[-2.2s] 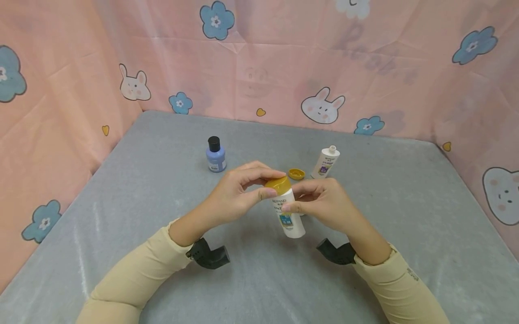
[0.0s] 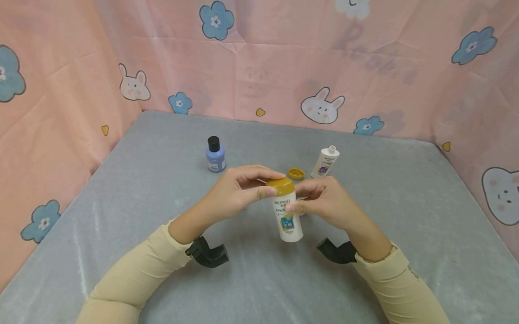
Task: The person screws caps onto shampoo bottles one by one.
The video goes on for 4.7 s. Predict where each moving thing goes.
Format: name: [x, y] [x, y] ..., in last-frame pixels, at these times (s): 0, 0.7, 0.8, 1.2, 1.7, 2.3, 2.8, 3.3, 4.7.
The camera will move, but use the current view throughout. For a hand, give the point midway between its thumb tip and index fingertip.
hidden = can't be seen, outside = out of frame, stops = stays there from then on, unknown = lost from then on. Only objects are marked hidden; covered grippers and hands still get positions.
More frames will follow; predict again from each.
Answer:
white shampoo bottle with teal label: [287, 218] [285, 208] [285, 203] [282, 175] [273, 158] [270, 160] [267, 165] [267, 167] [272, 163]
gold bottle cap: [281, 186] [282, 177] [280, 176] [274, 147] [273, 134] [271, 141] [269, 148] stops
left hand: [286, 186] [284, 181] [283, 178] [279, 151] [276, 137] [276, 143] [275, 150] [274, 149] [314, 166]
right hand: [290, 201] [289, 191] [287, 188] [286, 159] [285, 141] [282, 146] [281, 153] [282, 151] [349, 147]

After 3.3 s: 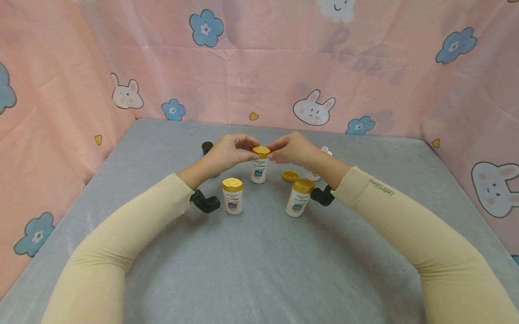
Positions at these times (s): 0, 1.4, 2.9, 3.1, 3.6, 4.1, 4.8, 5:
white shampoo bottle with purple label: [322, 159] [322, 159] [323, 165] [328, 160] [333, 155] [333, 173] [300, 203] [298, 203]
gold bottle cap: [290, 176] [290, 176] [294, 176] [296, 169] [298, 168] [287, 171] [266, 179] [264, 178]
left hand: [267, 152] [307, 167] [302, 176] [305, 170] [306, 168] [296, 172] [273, 180] [272, 179]
right hand: [275, 154] [340, 147] [327, 162] [330, 156] [335, 151] [324, 166] [297, 199] [295, 201]

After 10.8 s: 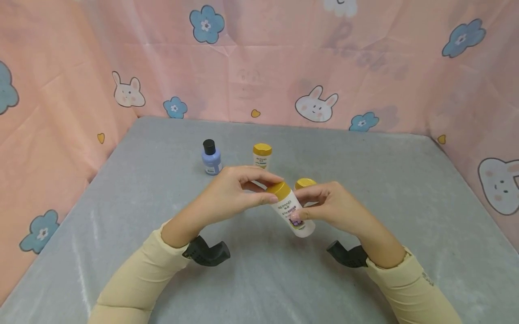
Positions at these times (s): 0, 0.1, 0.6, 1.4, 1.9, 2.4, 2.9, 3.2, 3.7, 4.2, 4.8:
white shampoo bottle with purple label: [293, 214] [292, 214] [293, 217] [298, 201] [298, 204] [301, 205] [300, 207] [299, 211] [298, 219] [311, 186] [322, 158]
gold bottle cap: [279, 191] [278, 191] [279, 194] [281, 177] [281, 179] [282, 183] [283, 183] [283, 185] [284, 191] [307, 155] [325, 136]
left hand: [287, 191] [286, 191] [287, 193] [288, 180] [289, 183] [290, 186] [290, 185] [290, 186] [290, 191] [306, 168] [324, 144]
right hand: [294, 208] [294, 209] [294, 211] [296, 196] [296, 201] [300, 203] [300, 203] [300, 205] [299, 212] [316, 177] [327, 150]

